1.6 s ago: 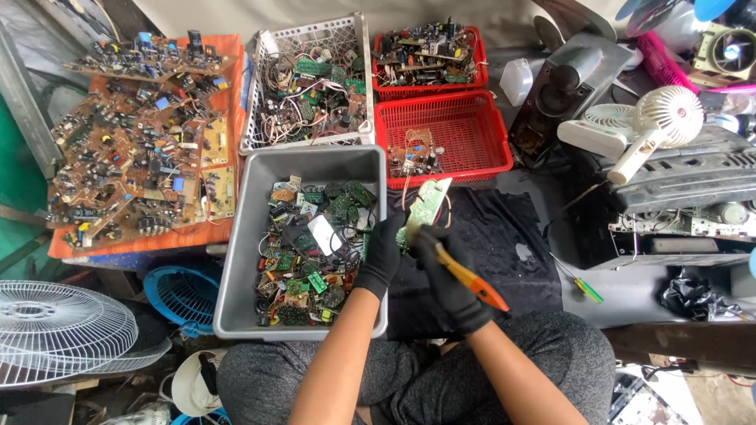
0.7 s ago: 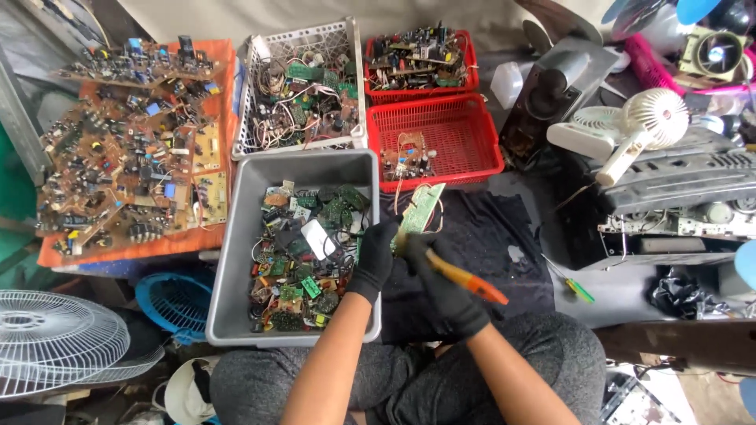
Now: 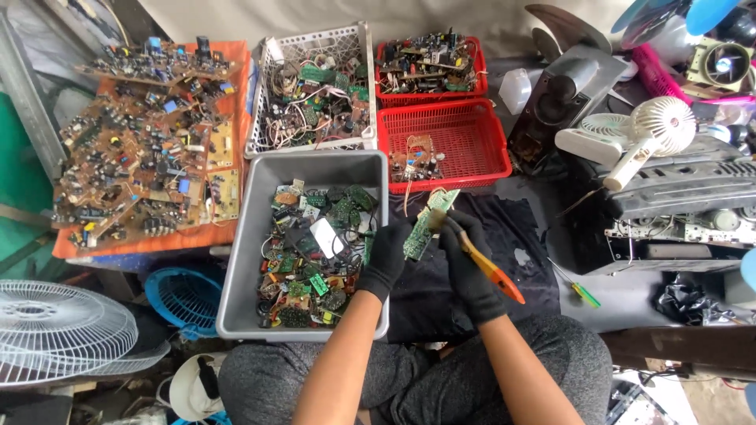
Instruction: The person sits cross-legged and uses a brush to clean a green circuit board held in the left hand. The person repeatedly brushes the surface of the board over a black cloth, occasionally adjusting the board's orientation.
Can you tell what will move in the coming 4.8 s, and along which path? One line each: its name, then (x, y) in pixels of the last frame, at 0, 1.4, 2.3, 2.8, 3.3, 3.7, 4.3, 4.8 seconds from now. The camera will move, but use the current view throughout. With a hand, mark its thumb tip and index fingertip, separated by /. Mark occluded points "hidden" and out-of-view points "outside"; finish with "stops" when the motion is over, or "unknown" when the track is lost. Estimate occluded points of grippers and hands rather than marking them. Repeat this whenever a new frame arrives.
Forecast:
green circuit board with wires: (428, 222) (425, 221) (422, 213) (424, 212) (421, 209) (428, 217) (429, 220) (422, 205)
orange-tipped wooden paintbrush: (476, 255) (480, 247) (455, 262) (456, 259) (451, 264) (470, 248) (468, 247) (461, 262)
left hand: (409, 238)/(414, 228) (404, 233)/(407, 220) (404, 228)/(408, 219) (405, 221)/(413, 216) (409, 226)/(411, 213) (411, 231)/(412, 218) (409, 232)/(419, 217) (396, 215)/(410, 205)
right hand: (439, 225)/(448, 208) (435, 224)/(441, 217) (417, 239)/(420, 218) (398, 257)/(404, 248) (404, 242)/(410, 227) (434, 216)/(441, 204) (421, 222)/(429, 207) (418, 235)/(422, 219)

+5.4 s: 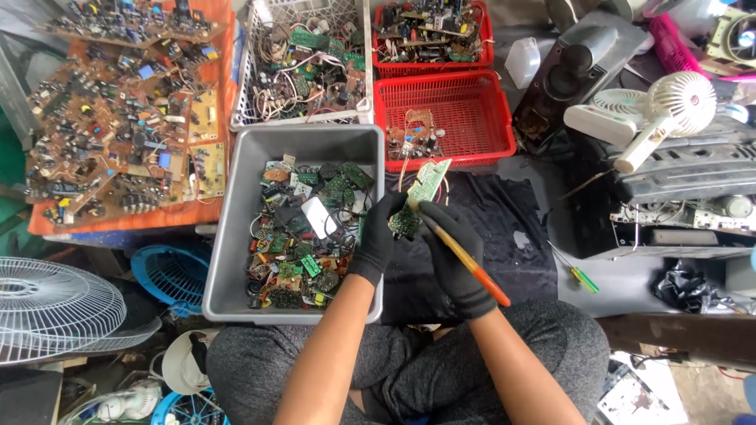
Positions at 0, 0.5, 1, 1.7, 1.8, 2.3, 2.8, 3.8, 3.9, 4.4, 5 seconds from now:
green circuit board with wires: (418, 196) (421, 200) (422, 199) (421, 195) (425, 206) (430, 208) (432, 207) (429, 202) (427, 203) (431, 208) (412, 200)
orange-tipped wooden paintbrush: (462, 255) (464, 251) (461, 248) (458, 249) (475, 234) (488, 235) (498, 233) (508, 208) (503, 214) (507, 204) (474, 224)
left hand: (413, 207)/(408, 191) (410, 218)/(409, 199) (412, 224)/(416, 204) (407, 217)/(411, 202) (411, 222)/(417, 204) (413, 218)/(422, 210) (416, 216)/(423, 207) (413, 217)/(420, 204) (411, 220)/(415, 203) (418, 230)/(419, 206) (406, 228)/(395, 203)
right hand: (415, 228)/(420, 207) (418, 233)/(422, 219) (423, 219)/(429, 205) (432, 237)/(421, 207) (435, 202)/(441, 189) (445, 202)/(458, 183) (455, 197)/(463, 185) (475, 191)/(471, 183) (464, 192)/(459, 196) (503, 189)/(487, 181) (442, 210)/(429, 237)

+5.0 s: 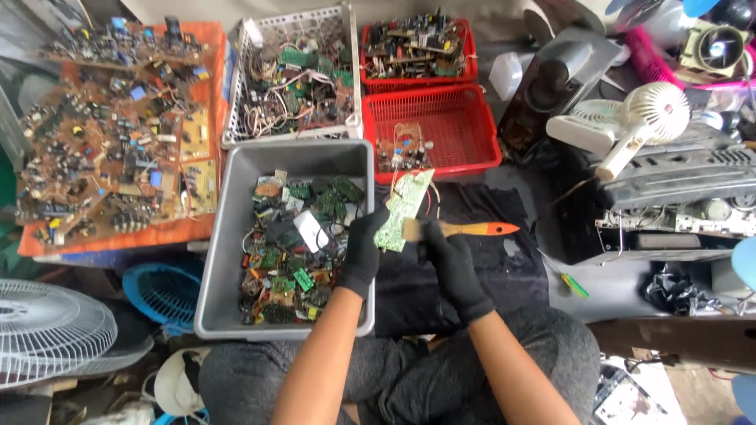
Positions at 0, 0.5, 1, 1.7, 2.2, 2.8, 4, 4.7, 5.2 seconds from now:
orange-tipped wooden paintbrush: (461, 229) (454, 225) (482, 221) (456, 225) (451, 223) (453, 251) (446, 258) (434, 269) (434, 271)
left hand: (398, 236)/(386, 212) (392, 226)/(389, 211) (400, 237)/(401, 219) (389, 221)/(391, 208) (391, 219)/(387, 202) (396, 222)/(405, 209) (394, 220)/(400, 208) (405, 232)/(399, 210) (403, 238)/(399, 215)
right hand: (429, 217)/(418, 243) (421, 225)/(419, 243) (483, 193)/(455, 204) (433, 209)/(426, 222) (416, 225)/(419, 237) (413, 220)/(424, 199) (421, 224)/(423, 206) (393, 248)/(395, 229) (389, 253)/(390, 234)

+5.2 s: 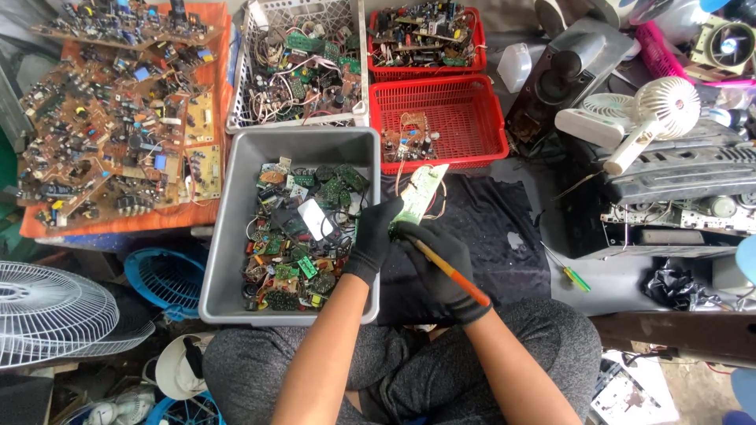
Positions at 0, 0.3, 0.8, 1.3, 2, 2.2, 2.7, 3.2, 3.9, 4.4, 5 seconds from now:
orange-tipped wooden paintbrush: (442, 264) (441, 260) (443, 259) (435, 261) (438, 268) (457, 255) (454, 258) (453, 260) (431, 268) (431, 262) (430, 271)
left hand: (407, 231)/(403, 209) (403, 221)/(406, 207) (400, 218)/(405, 208) (404, 223)/(406, 206) (412, 232)/(403, 204) (402, 218)/(407, 204) (404, 219)/(408, 205) (403, 215)/(407, 200) (397, 216)/(402, 203) (398, 215)/(401, 202) (403, 220)/(402, 203)
right hand: (396, 246)/(398, 226) (412, 226)/(411, 210) (413, 228)/(410, 206) (406, 230)/(405, 214) (401, 243)/(401, 223) (436, 218)/(443, 199) (433, 221)/(444, 201) (425, 223)/(423, 209) (401, 244)/(402, 223) (401, 233)/(401, 217) (392, 246)/(392, 230)

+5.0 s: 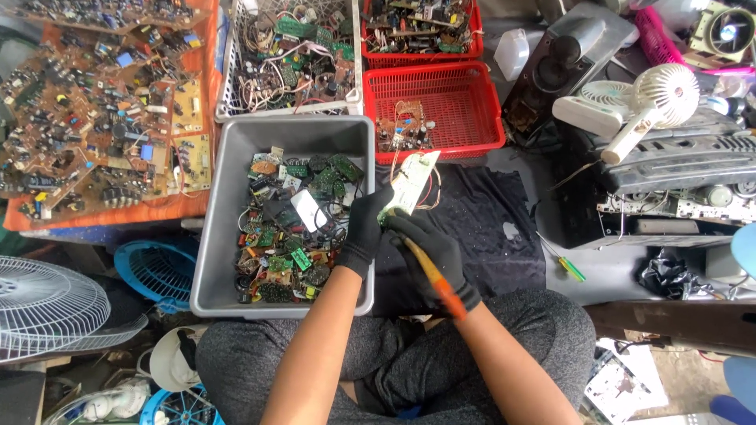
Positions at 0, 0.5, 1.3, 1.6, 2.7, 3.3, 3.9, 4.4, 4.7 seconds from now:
orange-tipped wooden paintbrush: (425, 263) (423, 260) (434, 243) (433, 263) (433, 261) (432, 258) (440, 257) (442, 258) (429, 252)
right hand: (386, 239)/(386, 222) (391, 230)/(394, 211) (402, 212)/(401, 198) (387, 244)/(389, 226) (392, 233)/(392, 215) (398, 227)/(397, 210) (401, 231)/(406, 210) (397, 236)/(402, 211) (400, 220)/(397, 206)

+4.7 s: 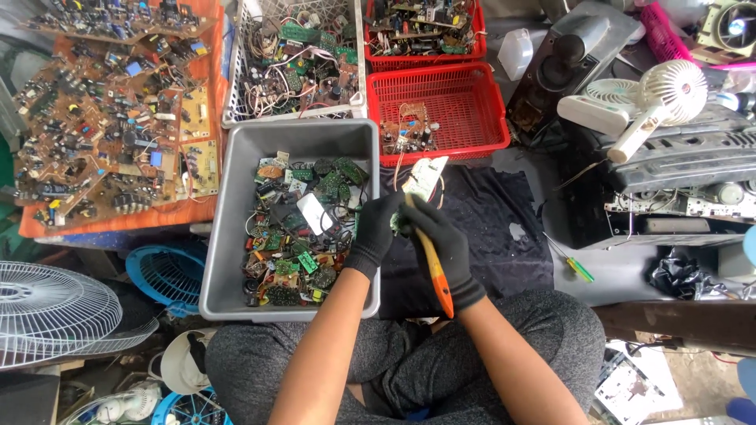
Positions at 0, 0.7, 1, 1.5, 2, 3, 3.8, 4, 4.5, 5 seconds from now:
orange-tipped wooden paintbrush: (431, 256) (439, 259) (424, 256) (445, 248) (437, 255) (436, 254) (444, 256) (448, 257) (441, 262) (438, 258)
right hand: (402, 225)/(399, 211) (409, 237)/(404, 209) (401, 208)/(415, 200) (403, 222)/(411, 201) (400, 225)/(401, 209) (407, 221)/(409, 205) (410, 225)/(413, 208) stops

